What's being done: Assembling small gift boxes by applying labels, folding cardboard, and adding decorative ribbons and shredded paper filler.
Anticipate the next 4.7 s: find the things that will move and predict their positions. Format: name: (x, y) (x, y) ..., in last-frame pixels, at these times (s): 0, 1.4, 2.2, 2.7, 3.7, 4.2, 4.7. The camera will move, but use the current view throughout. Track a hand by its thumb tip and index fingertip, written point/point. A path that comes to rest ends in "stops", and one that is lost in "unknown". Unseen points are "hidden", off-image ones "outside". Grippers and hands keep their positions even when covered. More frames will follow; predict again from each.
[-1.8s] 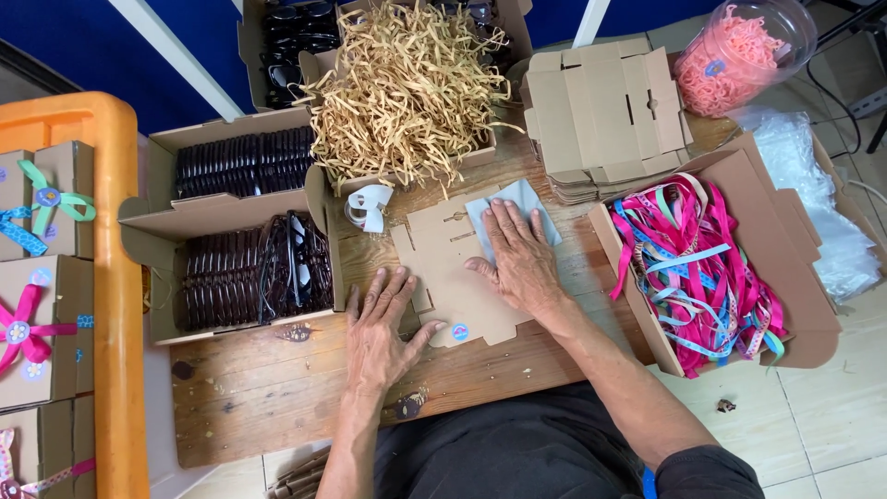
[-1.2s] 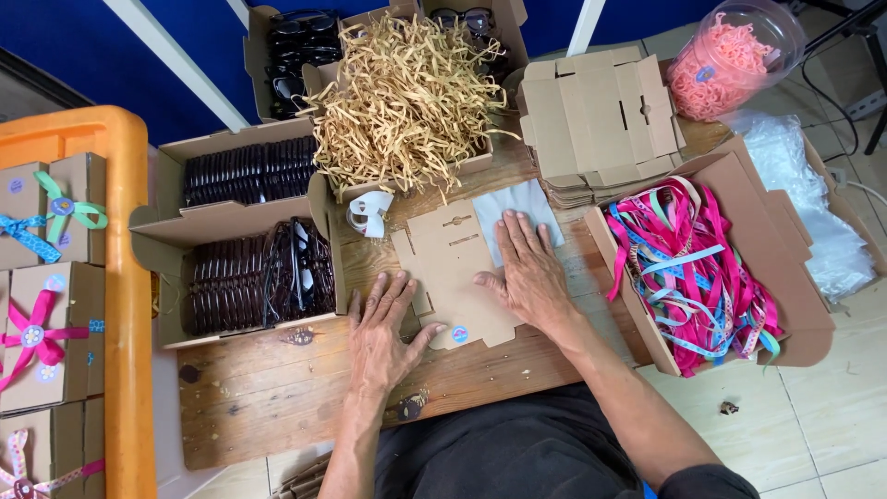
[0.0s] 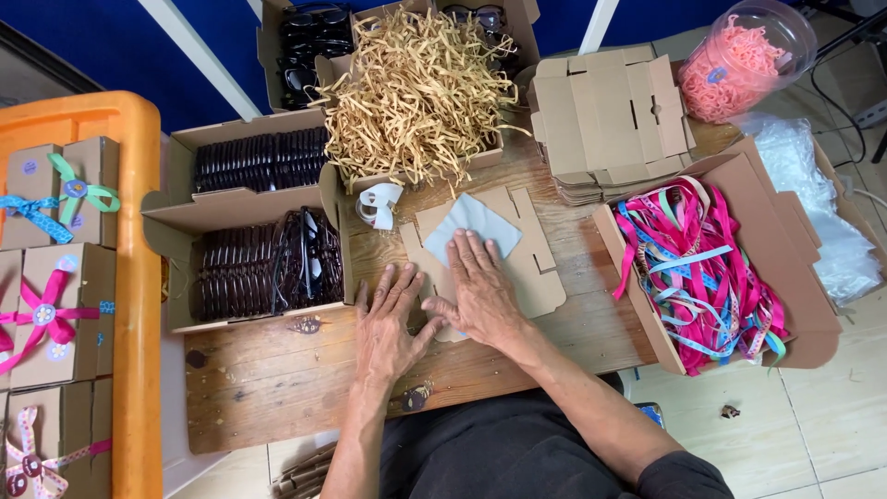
light blue-gray cloth: (471, 236) (415, 235) (451, 286) (501, 280) (482, 271) (480, 257) (544, 232)
left hand: (449, 321)/(423, 276) (444, 326)/(375, 265) (443, 331)/(398, 266) (448, 326)/(425, 282) (451, 324)/(438, 294) stops
right hand: (419, 308)/(449, 247) (386, 287)/(392, 237) (421, 361)/(426, 302) (470, 329)/(478, 284) (449, 332)/(467, 263) (451, 311)/(467, 248) (497, 268)/(531, 219)

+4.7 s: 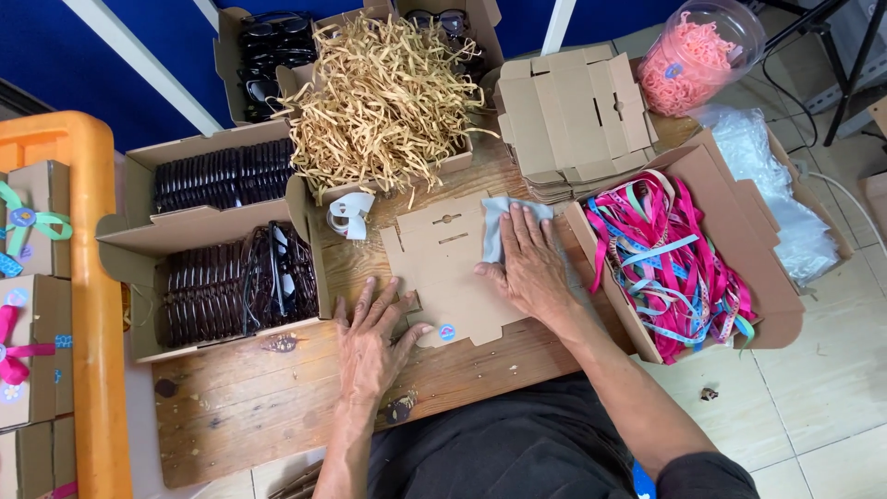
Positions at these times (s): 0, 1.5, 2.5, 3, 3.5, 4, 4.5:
light blue-gray cloth: (517, 230) (517, 266) (534, 289) (430, 301) (418, 312) (426, 317) (438, 324)
left hand: (432, 327)/(414, 297) (434, 325)/(411, 289) (441, 353)/(397, 278) (438, 367)/(386, 274) (430, 390)/(370, 269) (387, 342)/(371, 270) (387, 322)/(384, 273)
right hand: (473, 269)/(504, 217) (466, 323)/(498, 260) (491, 342)/(517, 280) (408, 397)/(414, 307) (408, 411)/(397, 325) (418, 393)/(411, 316) (419, 403)/(418, 324)

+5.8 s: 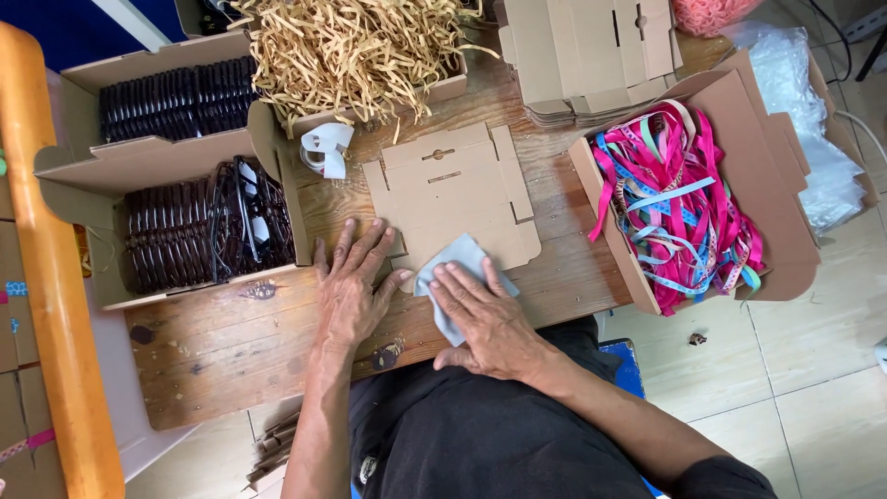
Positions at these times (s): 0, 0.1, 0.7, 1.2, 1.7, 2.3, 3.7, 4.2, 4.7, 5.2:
light blue-gray cloth: (464, 284) (456, 288) (475, 271) (503, 185) (510, 163) (540, 237) (562, 174) stops
right hand: (427, 372)/(430, 286) (425, 376)/(423, 289) (434, 355)/(446, 265) (447, 237)/(481, 171) (446, 202)/(490, 145) (477, 294)/(519, 226) (489, 208)/(513, 176) (507, 198)/(520, 184) (506, 200)/(520, 174) (505, 201)/(509, 187)

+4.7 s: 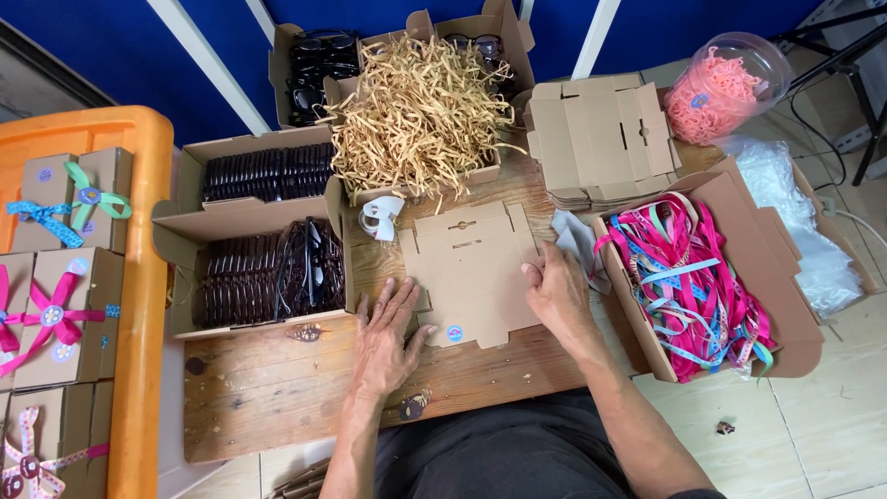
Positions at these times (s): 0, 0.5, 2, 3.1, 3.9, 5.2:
die-cut cardboard box blank with sticker: (473, 274) (476, 274) (492, 311) (461, 271) (458, 261) (457, 262)
left hand: (437, 329)/(420, 290) (436, 330)/(419, 291) (411, 327)/(408, 278) (423, 303)/(410, 279) (410, 311)/(429, 287) (418, 329)/(433, 298)
right hand: (528, 267)/(540, 246) (527, 267)/(531, 255) (525, 360)/(557, 334) (511, 255)/(514, 245) (527, 264)/(507, 264) (505, 274)/(506, 272)

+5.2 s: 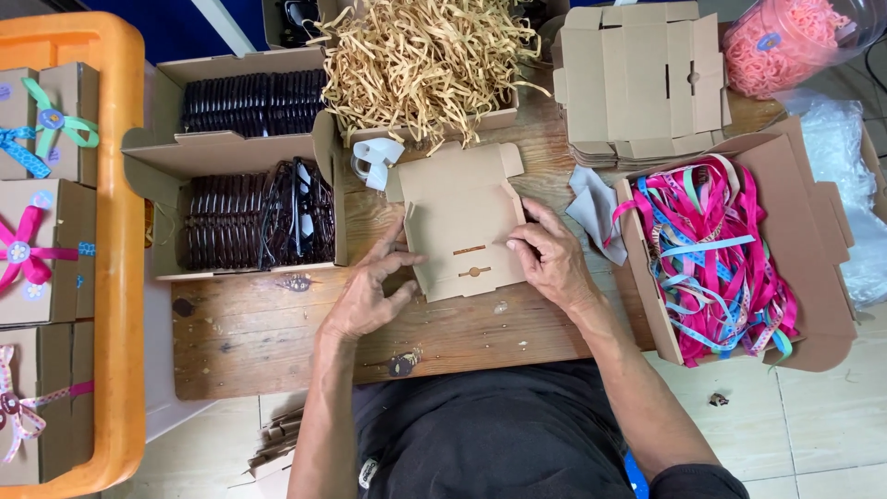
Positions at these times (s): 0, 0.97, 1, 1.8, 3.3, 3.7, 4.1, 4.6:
die-cut cardboard box blank with sticker: (460, 220) (456, 221) (455, 221) (452, 211) (453, 201) (452, 198) (452, 199) (476, 229)
left hand: (412, 290)/(429, 259) (433, 260)/(427, 256) (433, 260)/(428, 257) (415, 253)/(426, 259) (407, 256)/(426, 243) (419, 257)/(420, 233) (426, 266)/(433, 258) (432, 283)/(443, 279)
right hand: (511, 238)/(512, 236) (512, 241)/(509, 241) (512, 241)/(509, 241) (507, 256)/(503, 232) (506, 228)/(516, 216) (505, 224)/(507, 220) (502, 244)/(504, 237) (487, 268)/(479, 255)

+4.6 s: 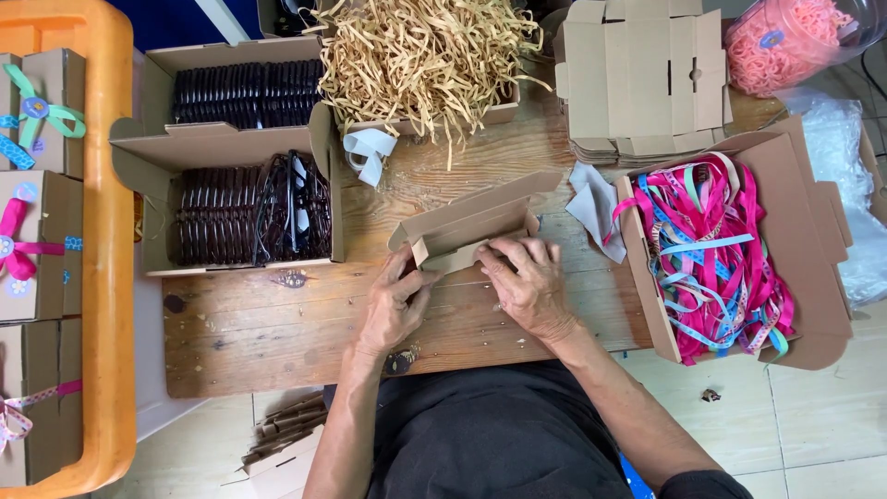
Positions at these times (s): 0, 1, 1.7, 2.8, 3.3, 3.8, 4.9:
die-cut cardboard box blank with sticker: (474, 226) (471, 223) (458, 208) (458, 211) (460, 203) (466, 198) (462, 185)
tuft of tan shredded paper: hidden hidden hidden hidden hidden (482, 91) (422, 95)
left hand: (429, 280)/(440, 277) (425, 281)/(441, 279) (436, 268)/(435, 261) (440, 274)/(429, 265) (438, 262)/(431, 254) (433, 208)/(421, 180) (393, 111)/(405, 71)
right hand: (484, 266)/(476, 253) (471, 263)/(470, 249) (483, 258)/(477, 259) (426, 255)/(447, 225) (437, 228)/(461, 202) (486, 93)/(487, 94) (442, 79)/(428, 67)

